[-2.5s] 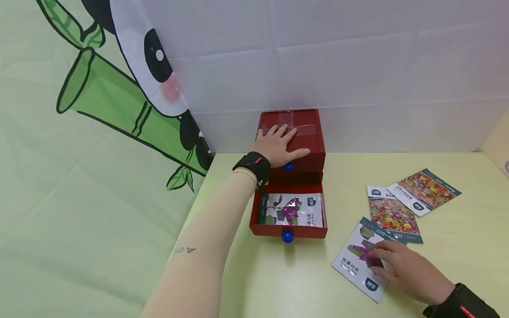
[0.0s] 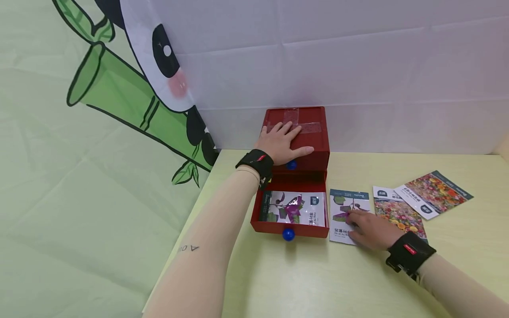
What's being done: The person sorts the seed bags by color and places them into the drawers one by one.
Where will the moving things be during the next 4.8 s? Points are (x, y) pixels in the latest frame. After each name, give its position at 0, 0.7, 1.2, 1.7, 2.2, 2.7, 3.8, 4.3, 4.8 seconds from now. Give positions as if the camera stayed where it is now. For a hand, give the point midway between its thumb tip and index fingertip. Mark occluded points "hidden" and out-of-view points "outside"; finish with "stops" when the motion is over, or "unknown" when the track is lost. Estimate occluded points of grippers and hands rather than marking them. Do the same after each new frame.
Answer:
white seed packet with purple leaf picture: (349, 216) (347, 205) (349, 207) (348, 207) (348, 207) (346, 204) (347, 202) (347, 200) (356, 201)
right hand: (339, 229) (339, 216) (348, 204) (343, 211) (344, 211) (344, 207) (343, 200) (347, 196) (354, 189)

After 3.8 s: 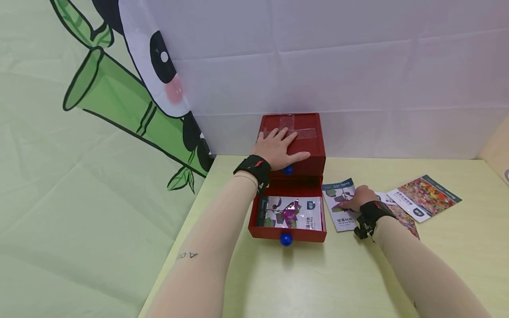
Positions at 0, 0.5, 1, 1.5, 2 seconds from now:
white seed packet with purple leaf picture: (342, 205) (342, 203) (350, 204) (358, 208) (370, 219)
right hand: (338, 204) (341, 199) (348, 192) (361, 204) (377, 203)

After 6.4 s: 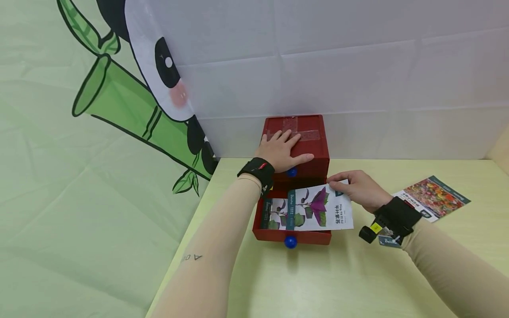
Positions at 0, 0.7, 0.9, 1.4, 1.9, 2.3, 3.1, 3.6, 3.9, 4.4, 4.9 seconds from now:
white seed packet with purple leaf picture: (320, 207) (303, 213) (298, 215) (289, 215) (293, 212) (297, 211) (301, 207) stops
right hand: (320, 183) (306, 189) (303, 190) (295, 195) (297, 198) (297, 198) (306, 197) (323, 224) (324, 231) (321, 235) (315, 236)

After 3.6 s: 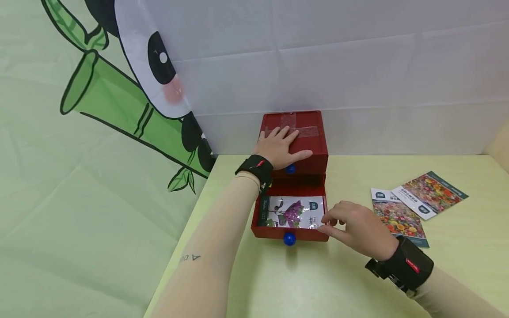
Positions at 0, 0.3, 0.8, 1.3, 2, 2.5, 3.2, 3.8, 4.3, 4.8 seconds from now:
red drawer with blue knob: (290, 216) (290, 216) (288, 217) (284, 220) (284, 208) (285, 201) (288, 195) stops
right hand: (313, 227) (314, 234) (311, 238) (304, 239) (303, 218) (304, 204) (308, 184) (304, 177) stops

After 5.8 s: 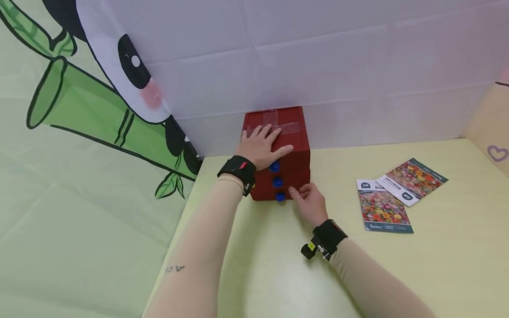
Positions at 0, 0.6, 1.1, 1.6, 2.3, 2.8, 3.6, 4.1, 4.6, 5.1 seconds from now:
red drawer with blue knob: (281, 194) (282, 192) (285, 189) (285, 189) (286, 188) (285, 191) (286, 196) (286, 198) (286, 201) (286, 206)
right hand: (288, 189) (271, 203) (274, 199) (275, 198) (276, 199) (277, 205) (280, 211) (280, 216) (282, 221) (283, 232)

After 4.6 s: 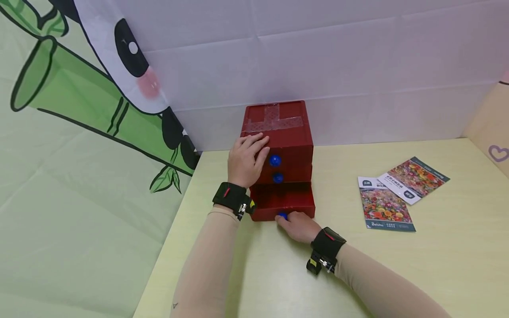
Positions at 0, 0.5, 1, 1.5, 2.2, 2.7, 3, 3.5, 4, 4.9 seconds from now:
red drawer with blue knob: (282, 203) (282, 208) (281, 213) stops
right hand: (277, 224) (278, 235) (276, 245) (274, 246) (277, 251) (275, 249) (278, 252) (301, 242) (352, 194) (390, 188)

